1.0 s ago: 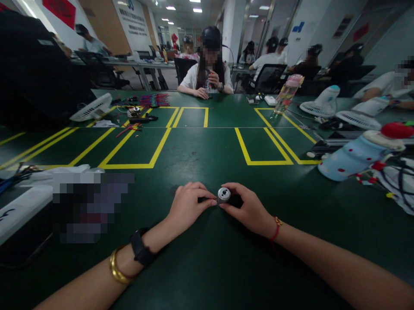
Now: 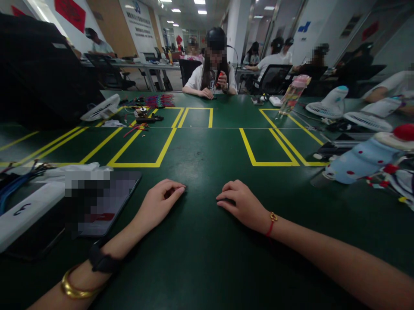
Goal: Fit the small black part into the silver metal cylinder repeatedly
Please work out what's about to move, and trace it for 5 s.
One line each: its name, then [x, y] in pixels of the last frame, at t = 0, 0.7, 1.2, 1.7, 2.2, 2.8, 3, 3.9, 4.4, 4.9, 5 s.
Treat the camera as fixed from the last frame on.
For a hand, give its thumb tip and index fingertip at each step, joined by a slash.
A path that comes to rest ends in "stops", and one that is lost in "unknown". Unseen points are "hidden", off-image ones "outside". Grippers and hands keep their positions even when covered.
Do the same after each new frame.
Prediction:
silver metal cylinder: [321, 179] [321, 179] [321, 179] [321, 179] [321, 179] [268, 183] [226, 191] [227, 194] [243, 184] [323, 183] [323, 185]
small black part: [217, 201] [328, 173] [326, 172] [326, 171] [327, 174] [274, 180] [226, 189] [222, 185] [219, 201] stops
left hand: [184, 189]/[186, 189] [186, 190]/[187, 190] [185, 192]/[186, 191] [184, 192]/[186, 191] [184, 192]/[186, 191] [186, 193]/[188, 192] [185, 192]/[186, 192] [221, 188]/[223, 187] [217, 199]/[218, 188] [190, 185]/[191, 184] [190, 185]/[191, 185]
right hand: [221, 205]/[217, 199] [330, 176]/[332, 173] [329, 173]/[330, 170] [329, 172]/[330, 169] [327, 175]/[328, 169] [271, 191]/[273, 177] [229, 202]/[227, 188] [227, 204]/[226, 188] [242, 192]/[244, 177] [316, 187]/[334, 176] [302, 189]/[317, 174]

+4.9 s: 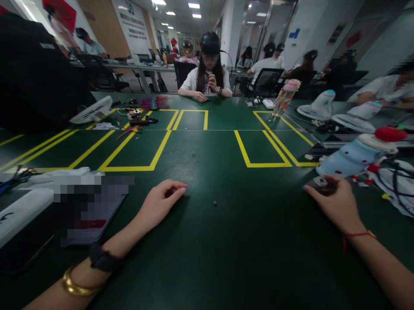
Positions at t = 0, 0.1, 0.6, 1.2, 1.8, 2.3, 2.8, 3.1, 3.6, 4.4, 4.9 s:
silver metal cylinder: [316, 183] [315, 186] [315, 186] [315, 186] [315, 186] [315, 185] [223, 194] [222, 194] [224, 195] [264, 179] [291, 181]
small black part: [215, 203] [215, 203] [245, 182] [322, 178] [319, 180] [320, 181] [223, 192] [222, 192] [225, 191] [217, 199] [217, 199]
left hand: [186, 188]/[187, 187] [186, 188]/[187, 187] [185, 191]/[187, 189] [186, 190]/[187, 190] [187, 192]/[188, 191] [187, 192]/[188, 192] [186, 191]/[188, 191] [210, 191]/[215, 187] [224, 192]/[227, 190] [201, 196]/[202, 190] [183, 191]/[185, 191]
right hand: [309, 187]/[325, 176] [296, 190]/[309, 174] [251, 184]/[248, 181] [325, 179]/[327, 178] [321, 182]/[324, 179] [313, 190]/[323, 179] [226, 203]/[223, 190] [222, 206]/[225, 183] [225, 204]/[222, 188] [263, 186]/[267, 173] [283, 190]/[292, 177]

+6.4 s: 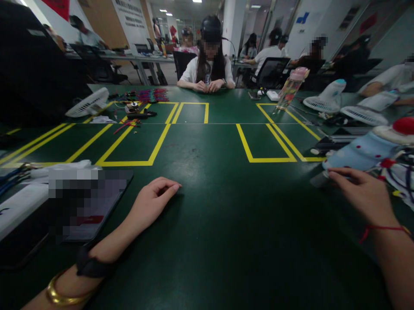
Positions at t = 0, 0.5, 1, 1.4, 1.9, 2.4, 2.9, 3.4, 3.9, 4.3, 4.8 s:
silver metal cylinder: [320, 179] [320, 179] [320, 175] [224, 188] [224, 189] [228, 190] [292, 172] [320, 178] stops
small black part: [328, 172] [331, 171] [324, 171] [224, 187] [223, 182] [219, 195] [218, 196] [218, 196] [315, 160] [331, 171] [327, 171]
left hand: [179, 186]/[180, 188] [180, 187]/[181, 188] [180, 187]/[182, 189] [180, 187]/[182, 190] [223, 183]/[226, 183] [217, 192]/[218, 192] [188, 184]/[190, 182] [184, 184]/[184, 185] [187, 189]/[187, 191] stops
right hand: [329, 176]/[332, 171] [332, 174]/[335, 171] [309, 179]/[322, 169] [224, 200]/[221, 186] [224, 201]/[226, 180] [229, 200]/[225, 182] [288, 179]/[296, 165] [247, 197]/[246, 183] [313, 166]/[313, 162] [332, 174]/[335, 172] [330, 174]/[333, 171]

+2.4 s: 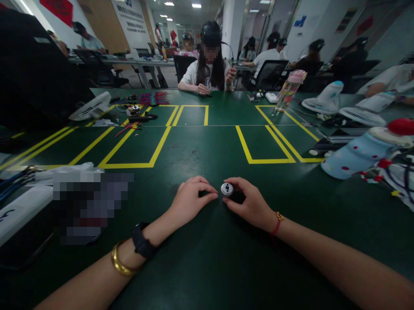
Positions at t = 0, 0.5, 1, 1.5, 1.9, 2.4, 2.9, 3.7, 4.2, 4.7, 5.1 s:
silver metal cylinder: [226, 190] [290, 172] [317, 179] [317, 179] [317, 179] [317, 179] [317, 176] [221, 194] [226, 193] [281, 173] [322, 177]
small black part: [218, 195] [217, 197] [217, 197] [311, 161] [328, 171] [325, 172] [324, 172] [220, 192] [215, 195] [217, 198] [217, 198]
left hand: [216, 193]/[217, 193] [188, 185]/[189, 183] [183, 185]/[184, 186] [186, 190]/[187, 192] [186, 191]/[188, 192] [186, 191]/[187, 193] [187, 191]/[188, 193] [208, 191]/[212, 185] [213, 195]/[214, 193] [189, 186]/[192, 181] [181, 184]/[183, 181]
right hand: [228, 200]/[224, 183] [286, 179]/[293, 166] [246, 197]/[244, 184] [310, 166]/[310, 162] [329, 174]/[332, 172] [327, 175]/[330, 171] [311, 183]/[322, 169] [221, 207]/[223, 181] [228, 203]/[223, 185] [278, 182]/[284, 167] [312, 182]/[330, 169]

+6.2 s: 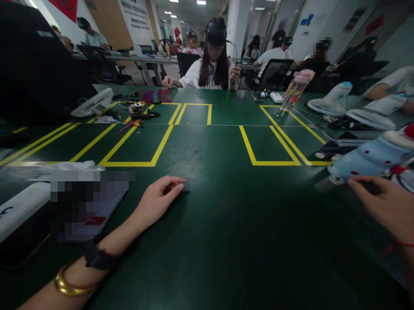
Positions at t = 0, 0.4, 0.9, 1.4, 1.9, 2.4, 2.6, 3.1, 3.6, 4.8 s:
silver metal cylinder: [329, 183] [329, 183] [329, 183] [328, 183] [275, 182] [228, 194] [230, 194] [230, 195] [337, 185] [334, 186]
small black part: [347, 180] [338, 178] [336, 177] [337, 178] [281, 178] [228, 192] [232, 189] [222, 200] [222, 200] [342, 178]
left hand: [183, 186]/[186, 182] [183, 186]/[186, 183] [184, 187]/[187, 184] [184, 187]/[187, 185] [184, 188]/[187, 186] [209, 190]/[215, 185] [230, 189]/[233, 187] [222, 201]/[224, 198] [186, 188]/[189, 185] [185, 190]/[187, 189]
right hand: [347, 185]/[351, 183] [341, 183]/[344, 179] [339, 182]/[339, 177] [331, 188]/[338, 176] [277, 194]/[282, 176] [230, 209]/[233, 179] [230, 207]/[231, 182] [233, 205]/[230, 186] [328, 188]/[343, 178] [345, 182]/[348, 180]

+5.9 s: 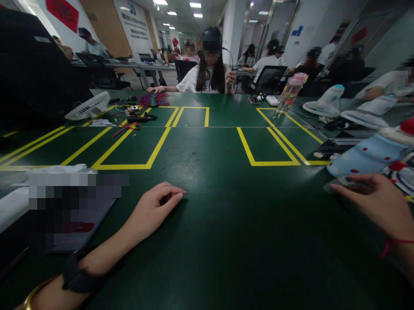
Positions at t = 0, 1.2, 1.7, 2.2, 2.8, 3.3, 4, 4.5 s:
silver metal cylinder: [337, 184] [219, 197] [220, 198] [317, 181] [326, 185] [326, 185] [326, 185] [237, 200]
small black part: [345, 181] [212, 196] [211, 204] [211, 204] [210, 200] [331, 173] [333, 177] [239, 195]
left hand: [183, 195]/[187, 194] [209, 198]/[212, 194] [210, 205]/[214, 198] [190, 184]/[194, 183] [193, 187]/[195, 187] [193, 187]/[196, 185] [193, 188]/[196, 187] [198, 192]/[201, 193]
right hand: [333, 187]/[349, 181] [219, 211]/[219, 191] [220, 211]/[218, 192] [309, 186]/[317, 173] [214, 203]/[213, 199] [336, 177]/[337, 175] [334, 182]/[337, 177] [244, 209]/[241, 189]

